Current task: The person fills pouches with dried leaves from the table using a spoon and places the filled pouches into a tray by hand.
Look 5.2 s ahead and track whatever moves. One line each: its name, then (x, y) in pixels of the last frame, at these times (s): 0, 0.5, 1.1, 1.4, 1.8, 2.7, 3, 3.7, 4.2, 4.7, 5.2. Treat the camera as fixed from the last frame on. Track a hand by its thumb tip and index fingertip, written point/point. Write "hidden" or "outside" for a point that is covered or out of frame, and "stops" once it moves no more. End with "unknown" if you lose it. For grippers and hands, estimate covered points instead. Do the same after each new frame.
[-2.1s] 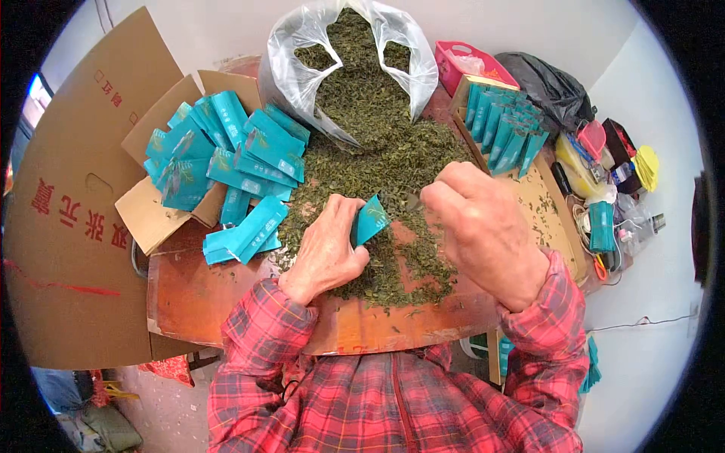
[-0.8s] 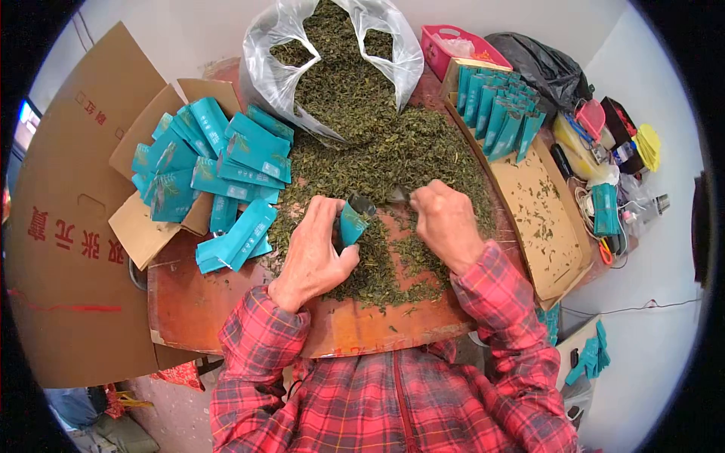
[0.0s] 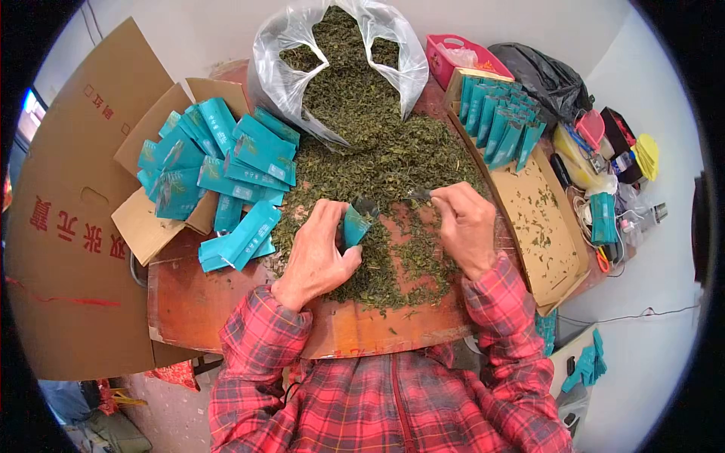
metal spoon: (420, 196) (425, 197) (414, 205) (414, 206) (403, 206) (383, 195) (385, 198) (381, 200) (434, 229) (391, 210) (393, 212)
right hand: (438, 200)/(437, 195) (456, 202)/(452, 196) (453, 214)/(439, 204) (453, 216)/(439, 206) (429, 212)/(420, 204) (415, 215)/(410, 204) (418, 216)/(412, 204) (416, 224)/(406, 209) (460, 229)/(452, 226) (403, 214)/(406, 210) (395, 240)/(399, 194)

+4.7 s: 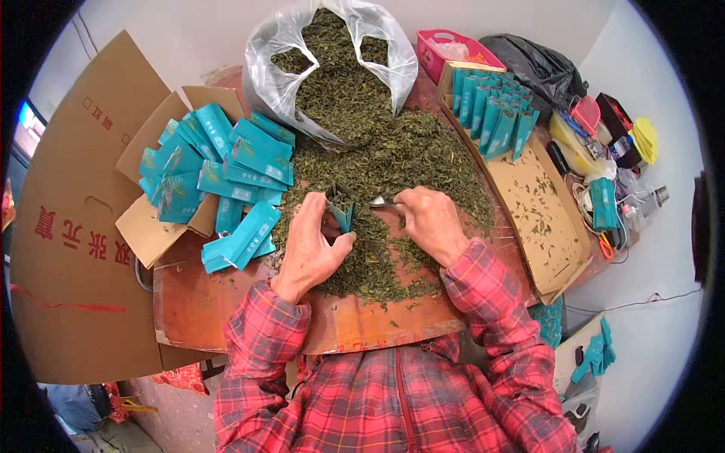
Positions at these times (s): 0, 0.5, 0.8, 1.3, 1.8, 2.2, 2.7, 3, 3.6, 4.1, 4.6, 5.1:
teal pouch: (341, 215) (352, 215) (366, 226) (490, 176) (525, 139) (517, 140) stops
teal pouch: (250, 234) (250, 234) (250, 234) (250, 234) (250, 234) (250, 234) (250, 234) (258, 228) (263, 225) (301, 240) (325, 241) (317, 235)
small stack of teal pouches: (216, 256) (216, 256) (216, 256) (216, 256) (216, 256) (216, 256) (216, 256) (216, 256) (262, 245) (238, 256) stops
left hand: (351, 235)/(334, 205) (357, 240)/(341, 203) (374, 253)/(365, 215) (384, 263)/(375, 204) (383, 259)/(373, 209) (382, 259)/(372, 207) (359, 253)/(356, 203) (252, 259)/(240, 213) (253, 257)/(240, 222) (286, 272)/(280, 225) (331, 271)/(308, 211) (335, 260)/(319, 215)
right hand: (399, 207)/(402, 203) (390, 232)/(392, 186) (368, 253)/(365, 204) (464, 191)/(486, 158) (514, 137)/(531, 137) (507, 137)/(525, 138) (517, 139)/(532, 132) (474, 193)/(476, 167) (394, 272)/(380, 243) (316, 262)/(293, 218) (343, 260)/(322, 222) (388, 224)/(388, 190)

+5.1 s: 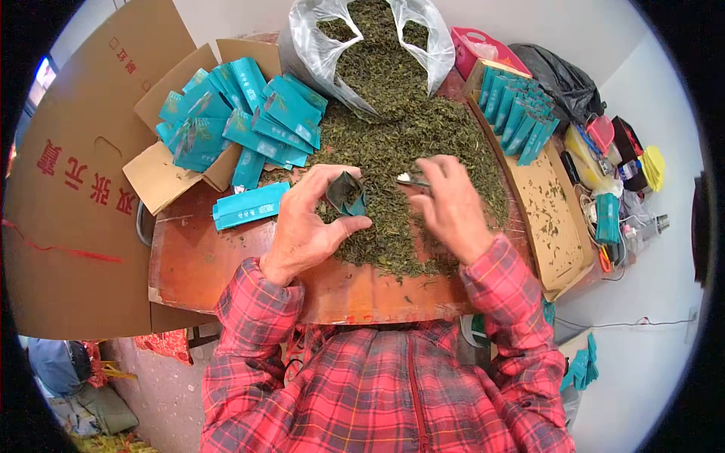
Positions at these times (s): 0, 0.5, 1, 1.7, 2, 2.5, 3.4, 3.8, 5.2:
metal spoon: (411, 181) (415, 179) (411, 173) (449, 165) (455, 159) (439, 157) (419, 140) (449, 210) (405, 193)
teal pouch: (347, 196) (345, 191) (360, 192) (375, 180) (380, 175) (377, 178) (381, 179) (382, 176) (366, 175)
left hand: (365, 222)/(357, 172) (361, 214)/(354, 165) (368, 217)/(364, 171) (382, 207)/(373, 160) (383, 203)/(375, 158) (384, 202)/(374, 158) (386, 203)/(377, 156) (386, 202)/(374, 157) (375, 199)/(358, 156)
right hand: (415, 197)/(422, 162) (425, 187)/(429, 176) (421, 176)/(419, 169) (470, 172)/(467, 163) (482, 167)/(477, 154) (467, 157)/(459, 149) (448, 165)/(453, 158) (494, 216)/(489, 209) (421, 191)/(418, 184)

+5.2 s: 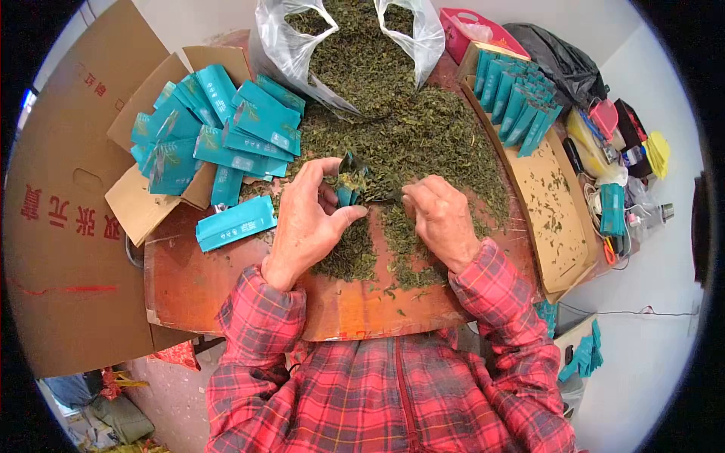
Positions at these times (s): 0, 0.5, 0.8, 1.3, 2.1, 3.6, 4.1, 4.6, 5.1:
metal spoon: (393, 202) (399, 188) (415, 180) (445, 161) (418, 158) (397, 152) (435, 181) (436, 196) (433, 198)
teal pouch: (349, 185) (350, 185) (353, 183) (358, 181) (357, 183) (363, 185) (362, 189) (362, 181) (362, 176)
left hand: (359, 213)/(338, 167) (359, 212)/(339, 164) (361, 213)/(340, 165) (367, 212)/(347, 167) (367, 211)/(348, 165) (372, 213)/(353, 165) (375, 217)/(349, 167) (374, 213)/(352, 166) (373, 208)/(346, 161)
right hand: (411, 198)/(408, 191) (420, 193)/(415, 181) (437, 186)/(434, 174) (473, 169)/(467, 154) (453, 162)/(429, 151) (435, 167)/(436, 162) (472, 196)/(471, 190) (464, 212)/(459, 205) (459, 233)/(459, 199)

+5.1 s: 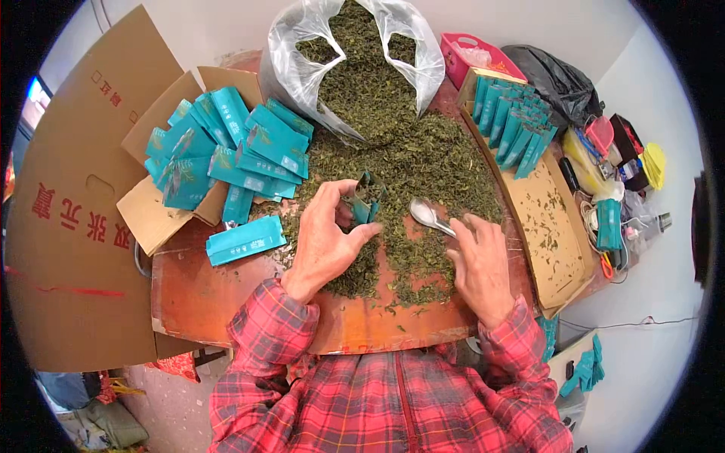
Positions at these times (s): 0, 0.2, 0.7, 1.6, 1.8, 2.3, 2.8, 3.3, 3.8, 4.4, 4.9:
teal pouch: (366, 199) (371, 205) (375, 210) (500, 178) (555, 158) (529, 162) (524, 157) (530, 160) stops
teal pouch: (246, 240) (246, 240) (246, 240) (246, 240) (246, 240) (246, 240) (246, 240) (246, 240) (246, 240) (255, 236) (263, 238)
left hand: (376, 230)/(352, 186) (377, 233)/(358, 187) (373, 235)/(363, 193) (403, 264)/(389, 199) (398, 261)/(390, 206) (389, 260)/(389, 216) (388, 253)/(384, 205) (380, 254)/(370, 200) (238, 271)/(225, 234) (242, 267)/(231, 227) (250, 265)/(237, 226)
right hand: (456, 253)/(456, 220) (423, 260)/(428, 214) (386, 232)/(393, 184) (497, 192)/(516, 158) (546, 154)/(565, 145) (525, 155)/(544, 155) (517, 153)/(538, 155) (541, 177)/(556, 149) (417, 284)/(411, 260) (392, 287)/(388, 269) (603, 293)/(617, 118)

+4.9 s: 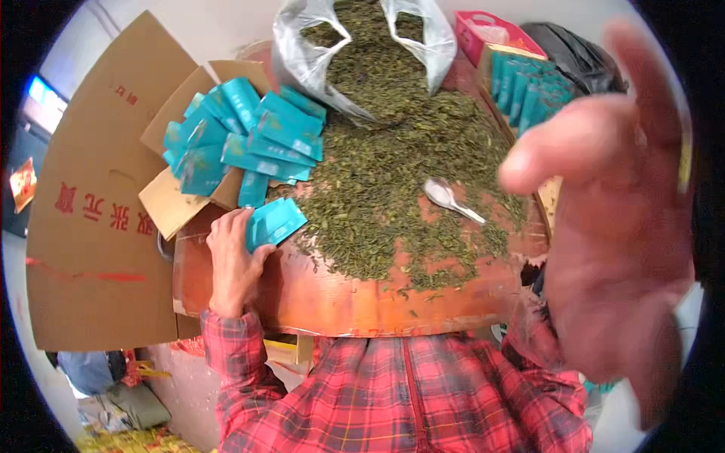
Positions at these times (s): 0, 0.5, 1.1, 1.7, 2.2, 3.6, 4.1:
teal pouch: (278, 221) (276, 230) (276, 230) (276, 230) (276, 230) (277, 219) (313, 207)
left hand: (264, 247)/(250, 209) (303, 264)/(249, 170) (609, 340)/(644, 161) (577, 295)/(611, 156) (246, 264)/(225, 224) (287, 251)/(246, 194) (337, 238)/(318, 192)

